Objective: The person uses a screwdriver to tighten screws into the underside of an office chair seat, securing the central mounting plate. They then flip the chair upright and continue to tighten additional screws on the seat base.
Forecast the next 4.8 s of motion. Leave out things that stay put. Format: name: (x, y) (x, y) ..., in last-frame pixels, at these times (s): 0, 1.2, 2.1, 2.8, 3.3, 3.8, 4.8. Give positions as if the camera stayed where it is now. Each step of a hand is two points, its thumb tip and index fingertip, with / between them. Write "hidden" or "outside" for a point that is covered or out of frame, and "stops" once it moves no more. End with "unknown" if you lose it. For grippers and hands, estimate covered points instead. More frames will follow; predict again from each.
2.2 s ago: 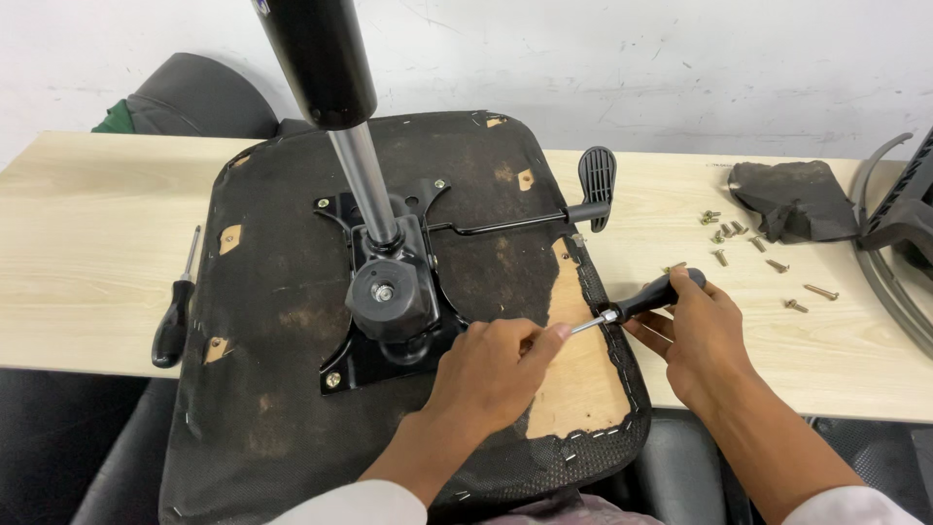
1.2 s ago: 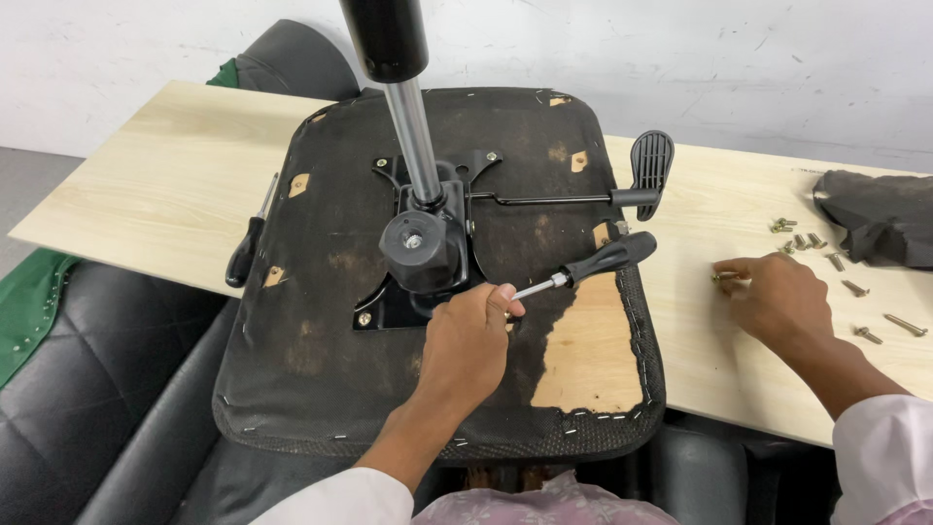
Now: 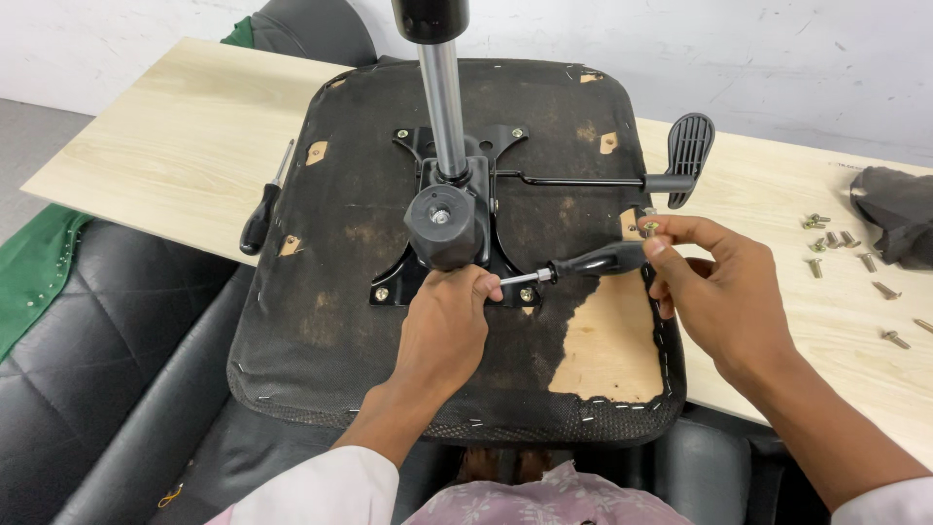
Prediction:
black-handled screwdriver with hex collar: (571, 267) (625, 293) (560, 303) (660, 270) (679, 238) (708, 206) (717, 199)
brass-colored screw: (650, 229) (502, 289) (479, 284) (477, 276) (477, 282) (504, 282) (599, 244)
left hand: (490, 274)/(489, 296) (487, 313)/(490, 284) (481, 292)/(475, 281) (477, 284)/(470, 267) (477, 288)/(476, 269) (504, 293)/(500, 271) (600, 250)/(597, 220)
right hand: (646, 242)/(640, 228) (503, 299)/(507, 285) (553, 328)/(549, 280) (684, 294)/(684, 269) (734, 248)/(734, 209) (756, 181)/(784, 123) (755, 142)/(769, 93)

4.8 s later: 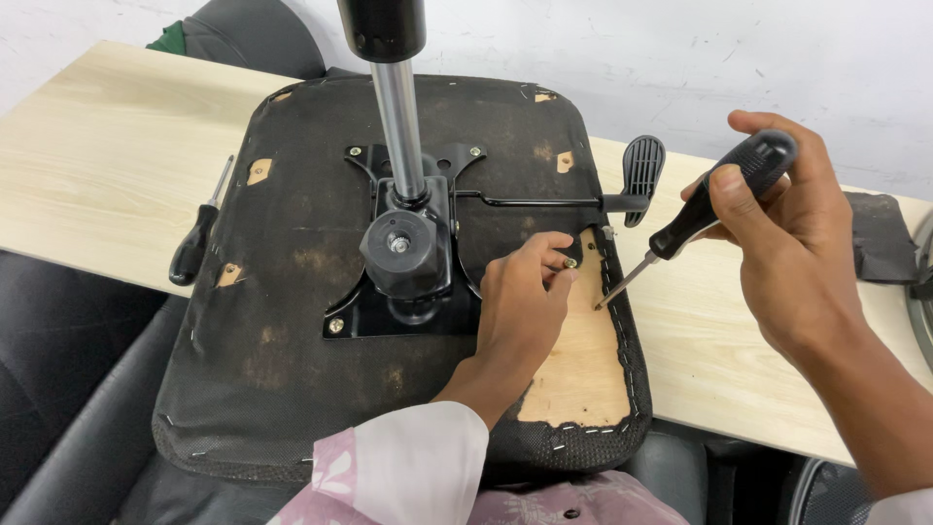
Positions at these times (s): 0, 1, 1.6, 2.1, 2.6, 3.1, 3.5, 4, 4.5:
black-handled screwdriver with hex collar: (685, 226) (785, 305) (779, 319) (733, 335) (711, 315) (732, 297) (727, 301) (705, 301) (705, 301)
brass-colored screw: (570, 264) (654, 243) (689, 256) (675, 288) (656, 274) (663, 267) (645, 276) (645, 276) hidden
left hand: (573, 272)/(568, 242) (641, 248)/(642, 236) (655, 259)/(662, 247) (618, 281)/(628, 270) (599, 283)/(609, 277) (602, 285)/(609, 274) (591, 291)/(599, 278) (547, 305)/(556, 286) (480, 314)/(488, 299)
right hand: (721, 174)/(731, 126) (675, 254)/(668, 257) (661, 274)/(650, 268) (652, 302)/(662, 306) (636, 286)/(655, 293) (657, 267)/(691, 266) (664, 266)/(702, 268) (667, 264)/(706, 233) (646, 271)/(627, 272)

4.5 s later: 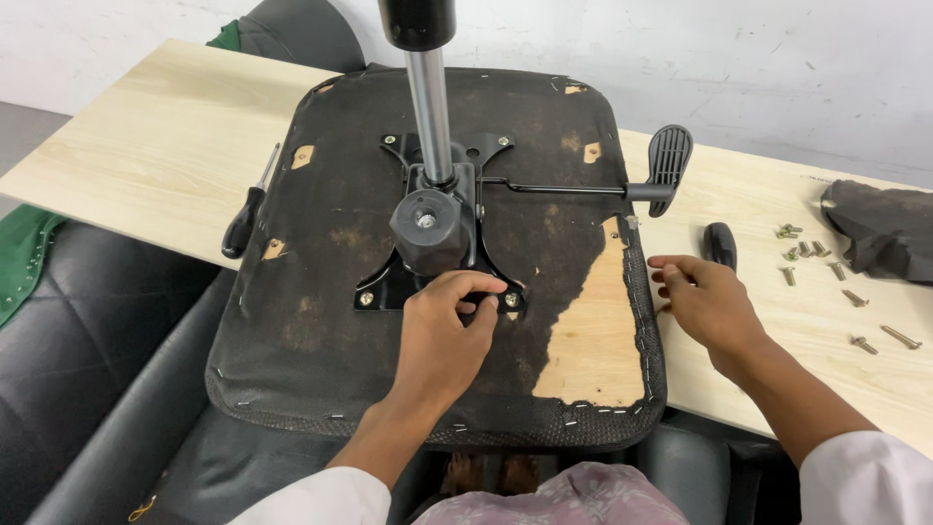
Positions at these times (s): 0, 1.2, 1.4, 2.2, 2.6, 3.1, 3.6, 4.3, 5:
black-handled screwdriver: (252, 203) (252, 203) (252, 203) (252, 203) (252, 203) (252, 203) (250, 209) (188, 217) (310, 210)
left hand: (493, 300)/(501, 286) (274, 315)/(214, 338) (262, 313)/(223, 341) (246, 343)/(258, 384) (245, 328)/(255, 369) (242, 317)/(245, 357) (246, 251)/(234, 283) (107, 235)/(160, 252) (232, 284)/(256, 277)
right hand: (665, 264)/(646, 266) (615, 238)/(621, 254) (616, 240)/(623, 256) (613, 233)/(620, 268) (613, 235)/(626, 271) (616, 238)/(620, 276) (617, 254)/(621, 279) (625, 254)/(663, 243) (568, 211)/(539, 226)

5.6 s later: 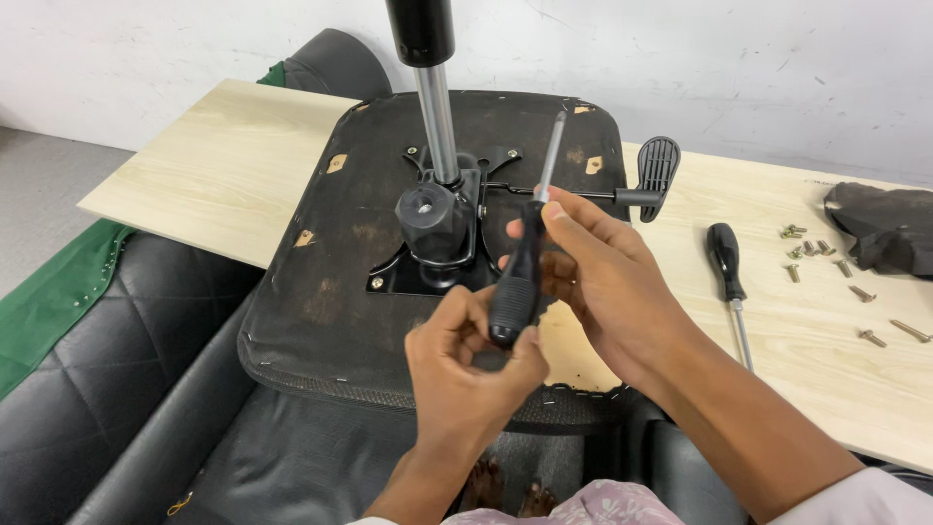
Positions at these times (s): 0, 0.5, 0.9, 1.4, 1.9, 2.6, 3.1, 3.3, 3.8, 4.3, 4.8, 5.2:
black-handled screwdriver: (531, 233) (683, 263) (748, 285) (757, 295) (767, 304) stops
brass-colored screw: hidden hidden (656, 293) (656, 293) (656, 293) (728, 249) (789, 285) (783, 285) (781, 296) (779, 311) stops
left hand: (533, 334)/(495, 345) (663, 346)/(630, 343) (662, 330)/(653, 308) (641, 323)/(635, 290) (644, 300)/(635, 280) (642, 283)/(635, 280) (649, 291)/(627, 258) (641, 289)/(621, 254) (487, 285)/(470, 265) (330, 302)/(237, 321) (331, 294)/(237, 316) (317, 250)/(232, 257)
right hand: (550, 210)/(524, 203) (671, 249)/(664, 231) (729, 286)/(743, 267) (733, 301)/(751, 291) (743, 298)/(770, 276) (734, 273)/(731, 274) (792, 305)/(793, 302) (786, 301)/(793, 301) (672, 228)/(681, 215) (602, 245)/(616, 265) (607, 256)/(618, 278) (586, 272)/(594, 293)

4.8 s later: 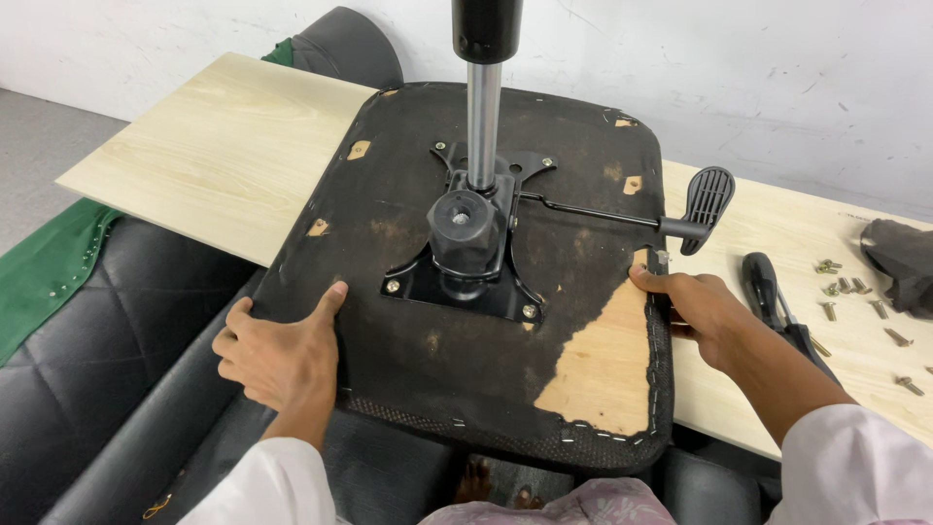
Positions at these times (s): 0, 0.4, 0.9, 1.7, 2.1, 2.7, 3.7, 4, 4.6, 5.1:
office chair seat with mounting plate and gas lift: (472, 254) (460, 242) (445, 244) (453, 249) (453, 247) (453, 221) (471, 218) (476, 219) (475, 215) (463, 210)
left hand: (342, 294)/(241, 310) (329, 246)/(239, 246) (310, 233)/(203, 244) (389, 319)/(296, 371) (378, 314)/(298, 358) (336, 249)/(286, 276) (337, 220)/(286, 235) (339, 255)/(286, 281) (367, 327)/(301, 380) (338, 294)/(269, 331)
right hand: (633, 275)/(639, 298) (610, 290)/(615, 311) (579, 323)/(578, 347) (654, 206)/(647, 235) (653, 208)/(649, 232) (639, 251)/(636, 274) (632, 302)/(647, 327) (679, 240)/(680, 270) (673, 229)/(675, 256) (660, 258)/(660, 282)

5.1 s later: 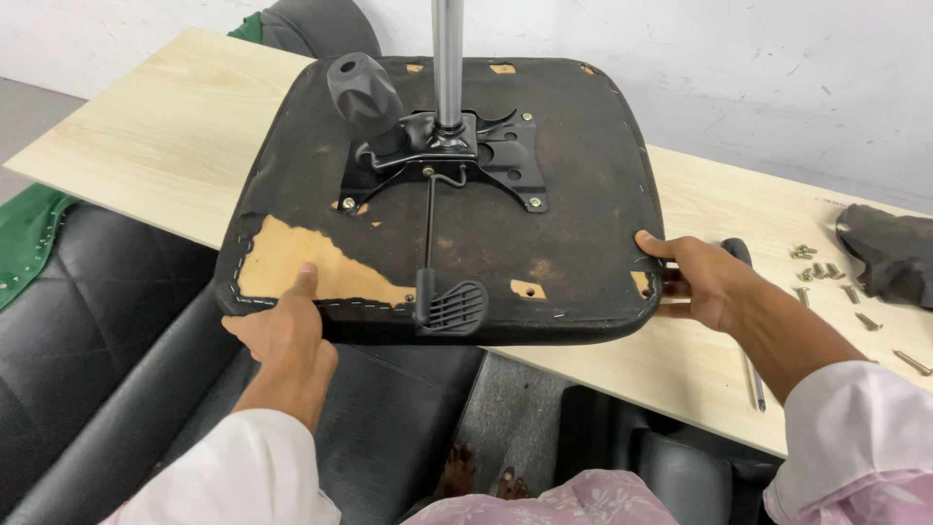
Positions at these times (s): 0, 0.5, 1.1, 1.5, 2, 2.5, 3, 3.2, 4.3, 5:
office chair seat with mounting plate and gas lift: (440, 187) (445, 184) (439, 194) (447, 196) (456, 194) (465, 197) (473, 201) (474, 204) (475, 203) (488, 198)
left hand: (310, 271)/(238, 310) (255, 234)/(229, 238) (370, 306)/(332, 307) (429, 299)/(361, 293) (414, 298)/(363, 285) (342, 262)/(325, 236) (364, 264)/(339, 266) (388, 289)/(356, 294) (353, 267)/(327, 254) (384, 274)/(347, 265)
right hand: (638, 237)/(639, 262) (606, 279)/(601, 303) (599, 241)/(615, 270) (622, 194)/(641, 217) (627, 208)/(637, 230) (592, 270)/(590, 293) (639, 222)/(664, 243) (652, 209)/(681, 205) (649, 254)/(685, 256) (675, 228)/(713, 223)

